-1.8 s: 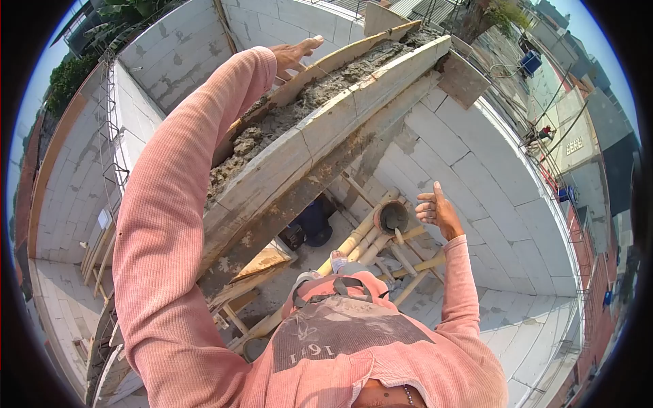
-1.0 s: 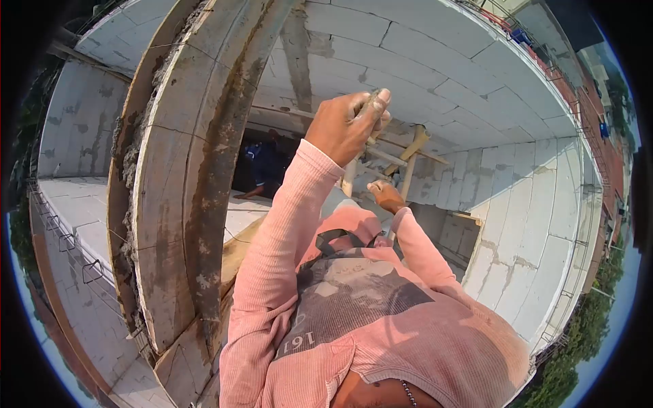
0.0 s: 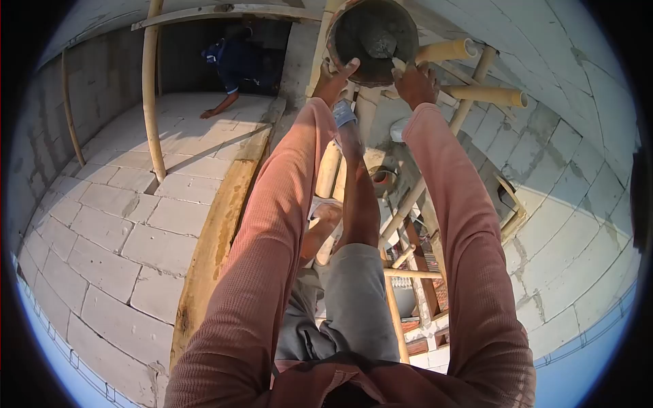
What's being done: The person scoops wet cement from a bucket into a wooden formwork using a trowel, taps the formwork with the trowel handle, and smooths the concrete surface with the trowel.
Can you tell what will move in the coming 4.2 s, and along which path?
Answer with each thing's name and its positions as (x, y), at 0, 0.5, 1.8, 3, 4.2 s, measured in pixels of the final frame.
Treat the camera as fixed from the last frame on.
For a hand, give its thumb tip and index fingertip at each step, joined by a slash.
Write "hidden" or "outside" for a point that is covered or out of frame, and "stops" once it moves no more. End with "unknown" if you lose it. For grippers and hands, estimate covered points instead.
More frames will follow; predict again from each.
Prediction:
orange cement-stained bucket: (372, 41) (343, 68) hidden hidden outside
steel trowel with wooden handle: (388, 53) (393, 71) hidden hidden hidden
left hand: (354, 62)/(333, 60) (322, 102)/(318, 93) outside outside outside/(227, 370)
right hand: (396, 71)/(409, 68) (413, 105)/(420, 83) unknown

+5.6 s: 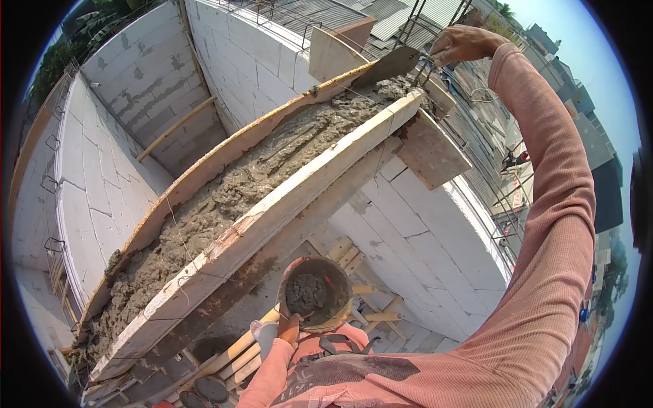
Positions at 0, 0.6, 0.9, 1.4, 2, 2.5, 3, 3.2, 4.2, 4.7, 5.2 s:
orange cement-stained bucket: (315, 293) (315, 289) (328, 286) (346, 287) (345, 294) (330, 292) (330, 287) (323, 287) (325, 297) (317, 302) (317, 301)
steel trowel with wooden handle: (398, 64) (465, 107) (379, 288) (373, 297) (336, 306) (389, 294) (319, 106) (302, 99) (313, 121) (313, 107) (258, 147)
left hand: (299, 317)/(294, 305) (301, 309)/(285, 291) (308, 305)/(299, 286) (316, 307)/(318, 285) (315, 308)/(313, 284) (301, 308)/(308, 312) (307, 318)/(311, 314) (303, 318)/(304, 313) (302, 323)/(306, 321) (295, 327)/(300, 325) (296, 326)/(301, 323)
right hand: (439, 66)/(434, 53) (515, 139)/(511, 120) (410, 305)/(414, 294) (389, 327)/(394, 320) (351, 324)/(350, 319) (431, 309)/(425, 305) (379, 121)/(371, 91) (380, 106)/(374, 82) (368, 67)/(385, 65) (359, 76)/(381, 67) (315, 124)/(320, 100)

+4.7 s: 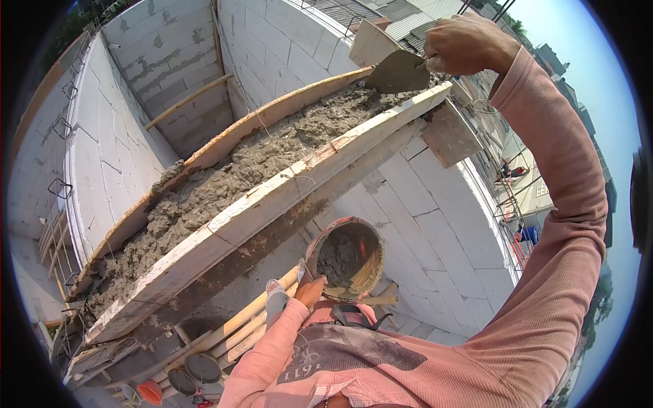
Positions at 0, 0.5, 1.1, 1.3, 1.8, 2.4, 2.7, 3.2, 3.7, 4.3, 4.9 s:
orange cement-stained bucket: (345, 258) (344, 259) (344, 261) (345, 257) (385, 248) (387, 256) (381, 256) (393, 226) (405, 216) (394, 212) (391, 223)
steel trowel with wooden handle: (402, 71) (365, 86) (425, 68) (462, 75) (407, 253) (393, 265) (364, 268) (420, 241) (491, 108) (466, 64) hidden
left hand: (323, 282)/(325, 282) (323, 281)/(325, 282) (320, 287)/(321, 283) (316, 286)/(319, 280) (351, 261)/(353, 239) (355, 264)/(361, 235) (349, 265)/(354, 243) (362, 239)/(360, 239) (377, 226)/(378, 236) (374, 231)/(364, 219) (366, 236)/(369, 245)
right hand: (438, 59)/(449, 57) (418, 77)/(416, 66) (459, 72)/(457, 59) (506, 97)/(508, 87) (415, 265)/(420, 257) (404, 281)/(409, 280) (379, 287)/(374, 284) (445, 257)/(438, 257) (524, 120)/(515, 121) (493, 71)/(496, 69) unknown

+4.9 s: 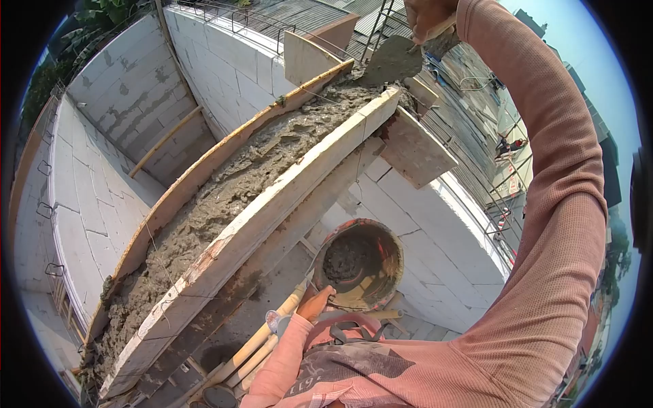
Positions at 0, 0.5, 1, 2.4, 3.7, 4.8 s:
orange cement-stained bucket: (358, 265) (356, 267) (355, 270) (351, 271) (313, 289) (322, 282)
steel trowel with wooden handle: hidden hidden (364, 69) (356, 72) (372, 77) (385, 66)
left hand: (329, 285)/(336, 291) (326, 286)/(333, 293) (326, 289)/(333, 295) (331, 297)/(323, 283) (296, 313)/(282, 293) (304, 309)/(297, 293)

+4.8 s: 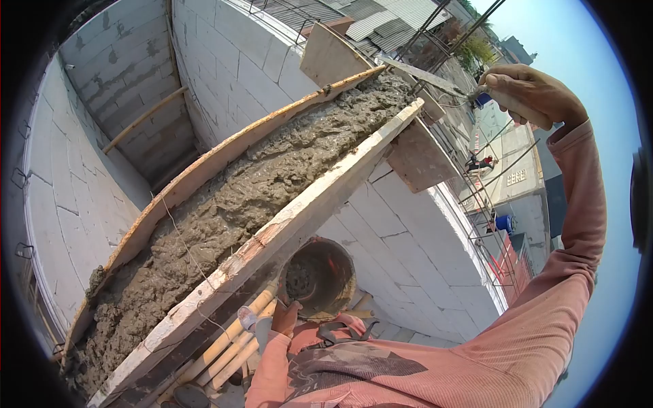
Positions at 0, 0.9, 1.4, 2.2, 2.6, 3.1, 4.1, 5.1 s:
orange cement-stained bucket: (316, 277) (296, 306) (296, 302) (287, 307) (279, 313) (293, 304) (295, 303) (344, 280)
steel trowel with wooden handle: (441, 84) (335, 154) (386, 102) (316, 132) (263, 190) (359, 122) (312, 157) (376, 291)
left hand: (298, 305)/(289, 288) (276, 332)/(268, 312) (278, 327)/(270, 309) (277, 335)/(270, 319) (272, 332)/(266, 317) (277, 331)/(270, 312) (278, 328)/(269, 309) (309, 298)/(304, 286)
right hand: (491, 74)/(489, 91) (299, 147)/(287, 136) (363, 85)/(352, 84) (298, 116)/(283, 113) (215, 194)/(204, 181) (325, 113)/(319, 105) (277, 149)/(255, 149) (391, 323)/(393, 308)

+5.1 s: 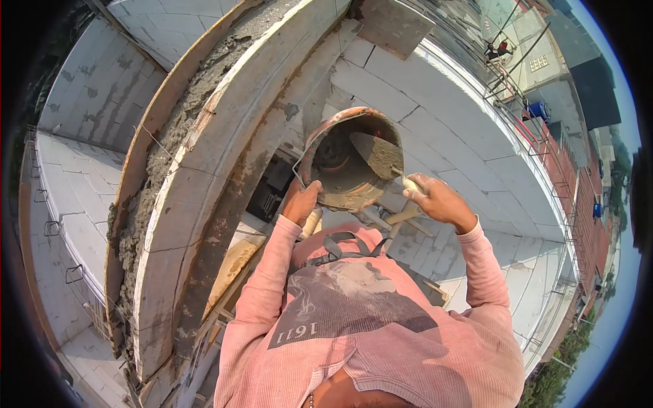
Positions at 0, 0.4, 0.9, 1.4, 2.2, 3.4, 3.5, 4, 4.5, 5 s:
orange cement-stained bucket: (351, 159) (362, 154) (358, 139) (329, 157) (315, 169) (316, 163) (319, 164) (317, 169) (325, 171) hidden
steel trowel with wooden handle: (383, 159) (375, 160) (376, 172) (346, 174) (178, 49) (261, 5) outside (210, 70) (199, 89) outside
left hand: (318, 186)/(314, 177) (323, 169)/(323, 160) (340, 180)/(329, 137) (310, 190)/(307, 180) (304, 201)/(296, 189) (310, 196)/(292, 186) (313, 196)/(295, 186) (309, 201)/(301, 194) (317, 205)/(303, 196) (320, 205)/(315, 201)
right hand: (408, 192)/(409, 176) (405, 186)/(396, 168) (386, 182)/(385, 174) (383, 184)/(378, 185) (259, 9)/outside outside outside (228, 22)/(241, 16) (204, 44)/(214, 42) outside

